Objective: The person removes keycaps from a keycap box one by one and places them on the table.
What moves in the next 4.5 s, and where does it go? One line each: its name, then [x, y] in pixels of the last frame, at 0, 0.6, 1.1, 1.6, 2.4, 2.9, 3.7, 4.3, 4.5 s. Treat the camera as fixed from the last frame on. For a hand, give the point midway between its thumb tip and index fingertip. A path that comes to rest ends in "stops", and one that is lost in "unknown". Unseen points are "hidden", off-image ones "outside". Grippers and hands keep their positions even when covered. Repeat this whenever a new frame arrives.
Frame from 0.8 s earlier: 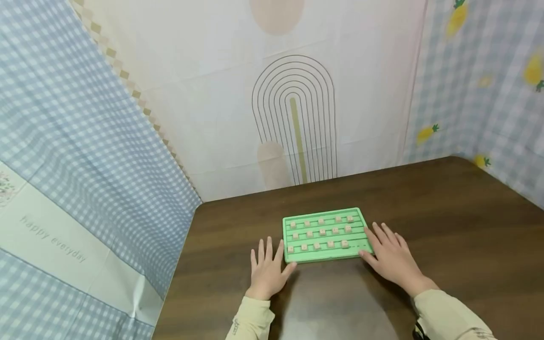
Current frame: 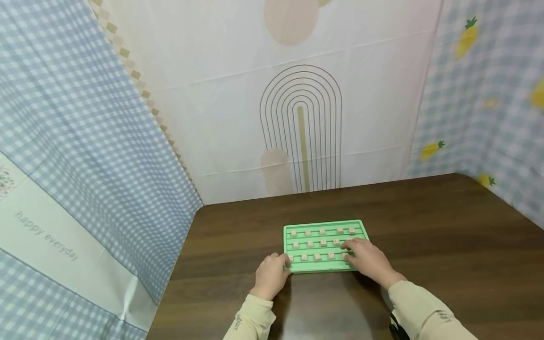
beige keycap: [345, 256] [345, 254] [354, 243] [393, 246] stops
beige keycap: [331, 256] [331, 256] [331, 256] [331, 256] [331, 256] [329, 255] [339, 244] [410, 243] [407, 245]
right hand: [343, 253] [344, 255] [355, 244] [392, 246] [347, 245] [329, 254] [340, 244] [407, 242] [406, 245]

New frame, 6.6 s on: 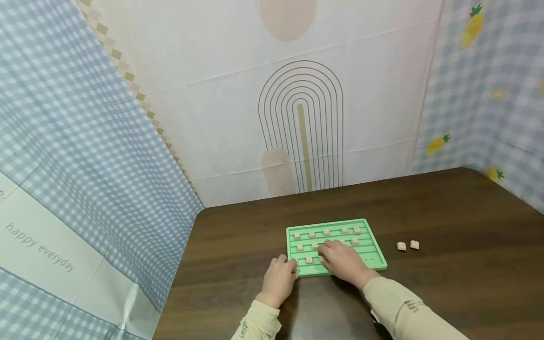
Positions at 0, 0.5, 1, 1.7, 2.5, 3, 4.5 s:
beige keycap: [321, 258] [351, 240] [432, 245] [426, 248] stops
right hand: [321, 258] [351, 241] [428, 246] [419, 243] [318, 255] [308, 261] unknown

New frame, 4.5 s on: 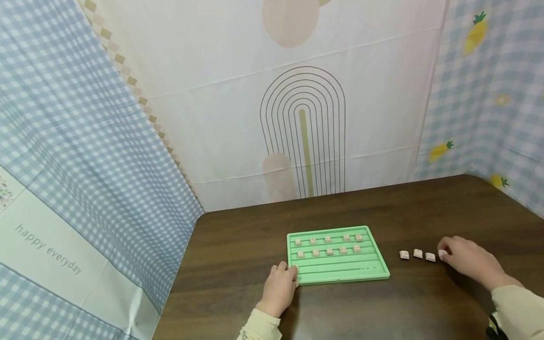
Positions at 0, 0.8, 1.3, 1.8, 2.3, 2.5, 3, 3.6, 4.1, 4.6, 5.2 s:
beige keycap: hidden hidden hidden [297, 267] [297, 266] [307, 255] [408, 232] [451, 256] stops

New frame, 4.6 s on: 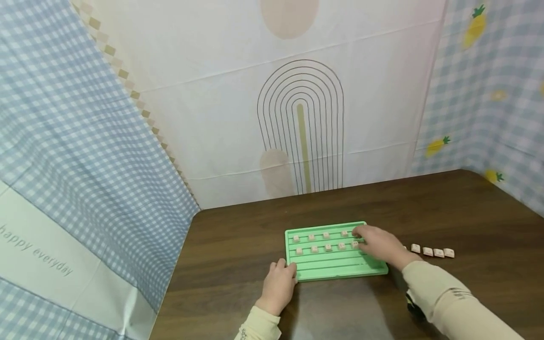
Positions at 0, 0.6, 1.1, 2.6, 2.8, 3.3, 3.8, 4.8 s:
beige keycap: [354, 245] [354, 244] [359, 236] hidden hidden [397, 264] stops
beige keycap: [342, 246] [342, 246] [342, 246] [342, 246] [342, 246] [340, 245] [343, 239] [409, 263]
right hand: [357, 240] [353, 244] [359, 238] [363, 247] [345, 246] [338, 244] [344, 240] [405, 264]

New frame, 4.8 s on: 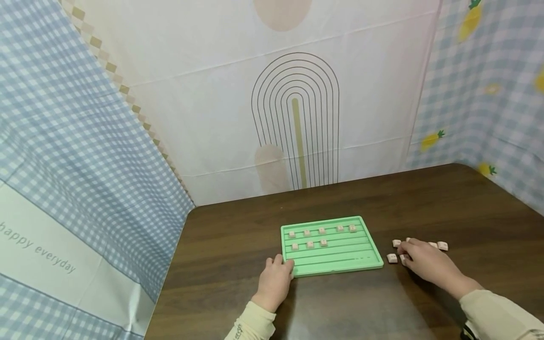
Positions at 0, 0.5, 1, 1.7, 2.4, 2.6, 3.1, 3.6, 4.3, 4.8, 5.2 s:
beige keycap: [324, 243] [324, 243] [323, 243] [323, 243] [373, 234] [412, 246] [419, 259] stops
right hand: [400, 259] [381, 245] [323, 240] [323, 243] [369, 234] [406, 246] [416, 261] [410, 245] [320, 242] [308, 245] [312, 243]

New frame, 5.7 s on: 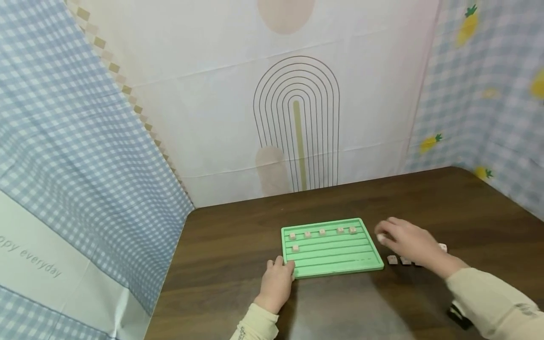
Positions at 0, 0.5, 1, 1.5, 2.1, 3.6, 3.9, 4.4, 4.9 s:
beige keycap: [381, 237] [432, 262] [432, 263] [432, 263] [433, 264] [433, 264] [433, 264] [433, 264] hidden
beige keycap: [295, 248] [295, 248] [295, 248] [295, 248] [295, 248] [422, 249] [450, 265] [450, 267] hidden
right hand: [378, 238] [427, 264] [426, 262] [385, 240] [298, 247] [408, 247] [444, 263] [443, 264] [382, 237]

